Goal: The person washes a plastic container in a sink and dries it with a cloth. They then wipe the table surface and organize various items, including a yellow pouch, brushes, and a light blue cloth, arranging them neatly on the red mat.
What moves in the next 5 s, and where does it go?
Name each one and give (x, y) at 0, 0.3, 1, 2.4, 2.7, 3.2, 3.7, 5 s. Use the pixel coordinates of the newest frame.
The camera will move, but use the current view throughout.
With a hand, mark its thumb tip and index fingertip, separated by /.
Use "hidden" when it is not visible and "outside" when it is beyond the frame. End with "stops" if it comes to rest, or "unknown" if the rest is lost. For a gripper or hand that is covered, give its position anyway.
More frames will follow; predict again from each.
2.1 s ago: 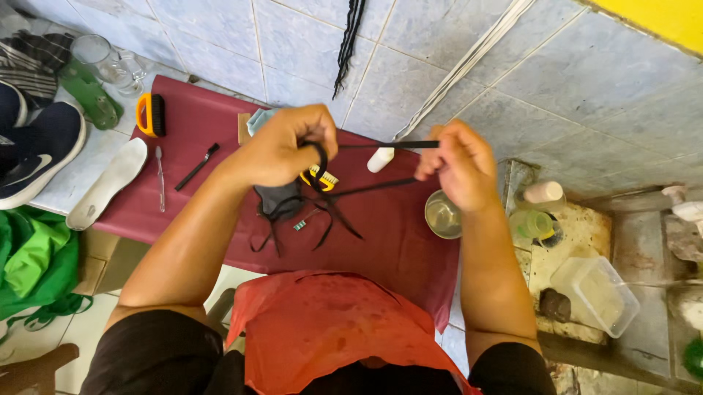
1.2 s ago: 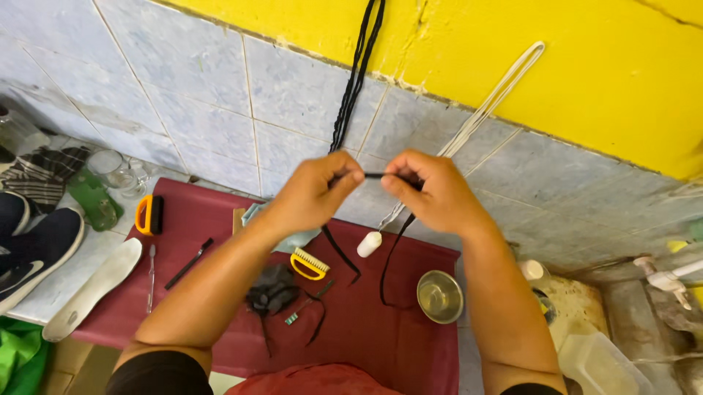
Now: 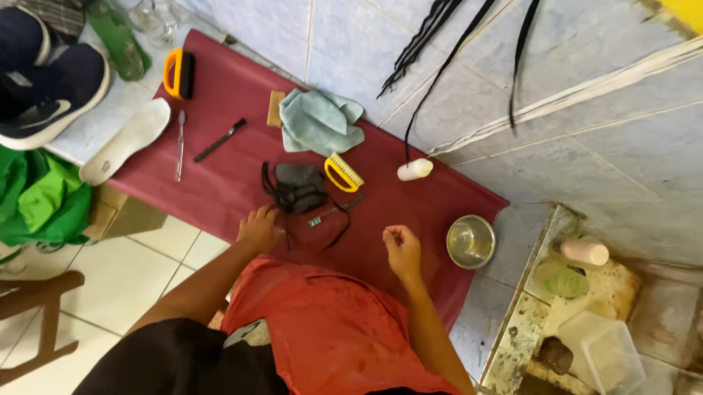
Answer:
black shoelace: (302, 200) (302, 200) (308, 199) (418, 185) (430, 237) outside outside hidden
left hand: (286, 235)/(282, 214) (298, 227)/(280, 214) (295, 203)/(296, 200) (136, 61)/(145, 58) (407, 269)/(428, 224) outside unknown
right hand: (386, 237)/(386, 237) (389, 240)/(389, 238) (390, 265)/(390, 263) (678, 349)/(656, 336) (449, 271)/(447, 269) outside outside (378, 299)/(381, 288)

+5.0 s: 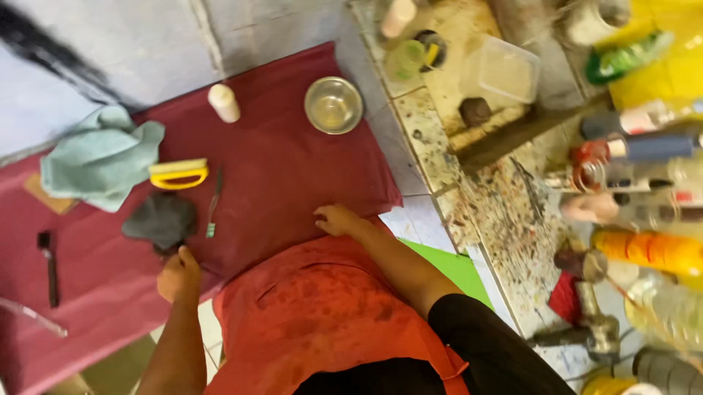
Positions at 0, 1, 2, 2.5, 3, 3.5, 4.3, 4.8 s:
clear plastic container: (502, 71) (533, 62) (540, 60) (520, 69) (522, 65) (525, 66) (559, 61) (521, 58)
left hand: (188, 242)/(187, 261) (442, 131)/(422, 143) (561, 65)/(545, 53) (500, 98)/(500, 73) (511, 68)/(497, 66) (501, 56)/(486, 59) (506, 72)/(503, 88) (500, 71)/(489, 92)
right hand: (311, 227)/(308, 217) (508, 69)/(507, 70) (558, 29)/(539, 30) (526, 91)/(524, 92) (540, 83)/(529, 91) (551, 67)/(535, 82) outside (558, 19)/(563, 15)

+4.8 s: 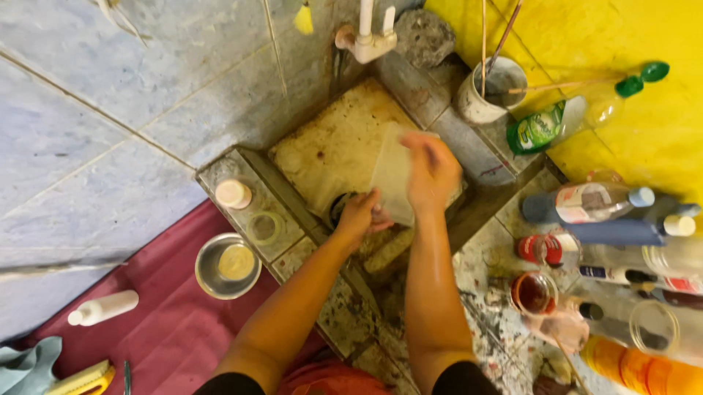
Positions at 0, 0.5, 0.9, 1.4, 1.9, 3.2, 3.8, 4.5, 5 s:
clear plastic container: (395, 176) (434, 185) (422, 216) (412, 227) (417, 221) (410, 203) (410, 187) (424, 179) (395, 196)
left hand: (381, 190)/(380, 211) (402, 212)/(402, 225) (361, 139)/(404, 154) (355, 152)/(392, 173) (359, 152)/(392, 177) (364, 184)/(374, 193) (336, 156)/(374, 185) (336, 156)/(374, 180) (342, 157)/(375, 178)
right hand: (405, 143)/(410, 138) (432, 231)/(480, 205) (411, 272)/(452, 230) (404, 286)/(438, 242) (404, 283)/(450, 243) (473, 209)/(448, 208) (461, 195)/(439, 197) (458, 196)/(437, 194) (447, 204)/(429, 213)

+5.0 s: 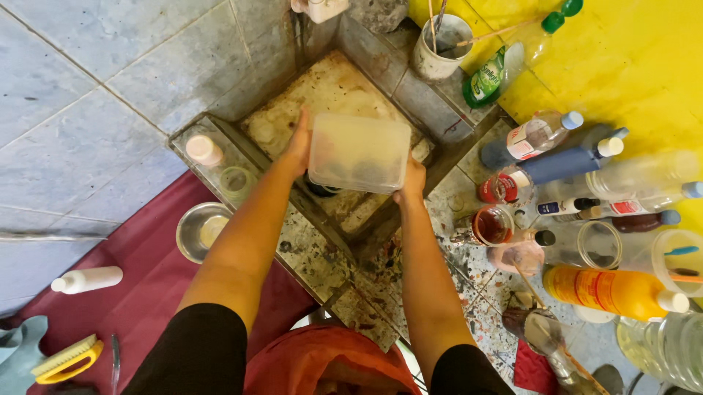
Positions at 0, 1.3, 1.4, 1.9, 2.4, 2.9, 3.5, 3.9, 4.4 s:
clear plastic container: (358, 153) (172, 346) (154, 351) (175, 350) (175, 350) (175, 350) (171, 358) (200, 331) (209, 343)
light blue cloth: (22, 346) (22, 346) (22, 346) (22, 346) (26, 349) outside (218, 308) (197, 328) (199, 334)
left hand: (299, 106)/(336, 133) outside outside outside outside outside outside/(93, 394) (151, 390)/(143, 373) outside/(121, 374)
right hand: (402, 151)/(391, 166) (203, 290)/(173, 309) (162, 345)/(167, 326) (205, 348)/(216, 326) (274, 378)/(278, 371) outside (162, 365)/(151, 344) outside/(160, 384) outside/(116, 391)

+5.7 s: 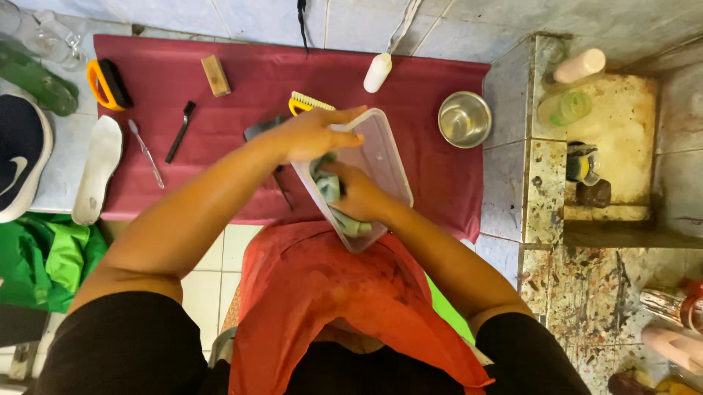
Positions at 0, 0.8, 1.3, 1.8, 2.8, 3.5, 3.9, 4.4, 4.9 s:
clear plastic container: (354, 179) (359, 187) (370, 188) (361, 182) (355, 177) (434, 84) (346, 203) (385, 224) (376, 224)
light blue cloth: (333, 192) (362, 191) (375, 182) (387, 214) (393, 199) (401, 137) (407, 185) (375, 170) (389, 176)
left hand: (364, 150)/(368, 121) (371, 157)/(373, 140) (400, 159)/(395, 141) (386, 155)/(384, 136) (342, 154)/(365, 117) (395, 139)/(337, 95) (282, 244)/(301, 154) (362, 148)/(379, 132) (337, 140)/(355, 139)
right hand: (322, 205)/(321, 184) (359, 198)/(361, 201) (384, 185)/(384, 189) (391, 221)/(389, 212) (397, 205)/(391, 192) (390, 180)/(387, 188) (412, 208)/(404, 190) (370, 199)/(354, 189) (359, 164)/(338, 168)

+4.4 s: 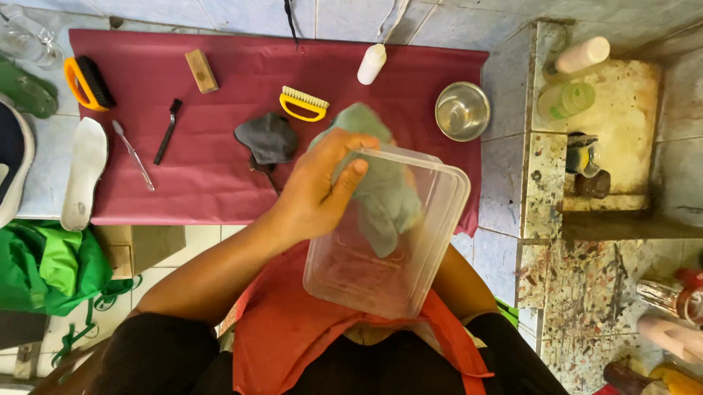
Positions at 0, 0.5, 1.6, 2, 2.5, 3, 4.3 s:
clear plastic container: (384, 233) (372, 228) (337, 153) (345, 173) (272, 190) (267, 202) (253, 209)
light blue cloth: (373, 181) (389, 199) (393, 176) (411, 140) (445, 192) (426, 182) (350, 167)
left hand: (360, 168)/(377, 149) (333, 160)/(352, 157) (308, 113)/(309, 132) (312, 140)/(301, 151) (244, 165)/(240, 169) (246, 193)/(237, 195) (222, 192)/(219, 196)
right hand: (369, 209)/(352, 196) (356, 180)/(335, 181) (363, 214)/(374, 209) (411, 167)/(411, 151) (420, 199)/(430, 181) (404, 190)/(407, 172) (334, 188)/(322, 171)

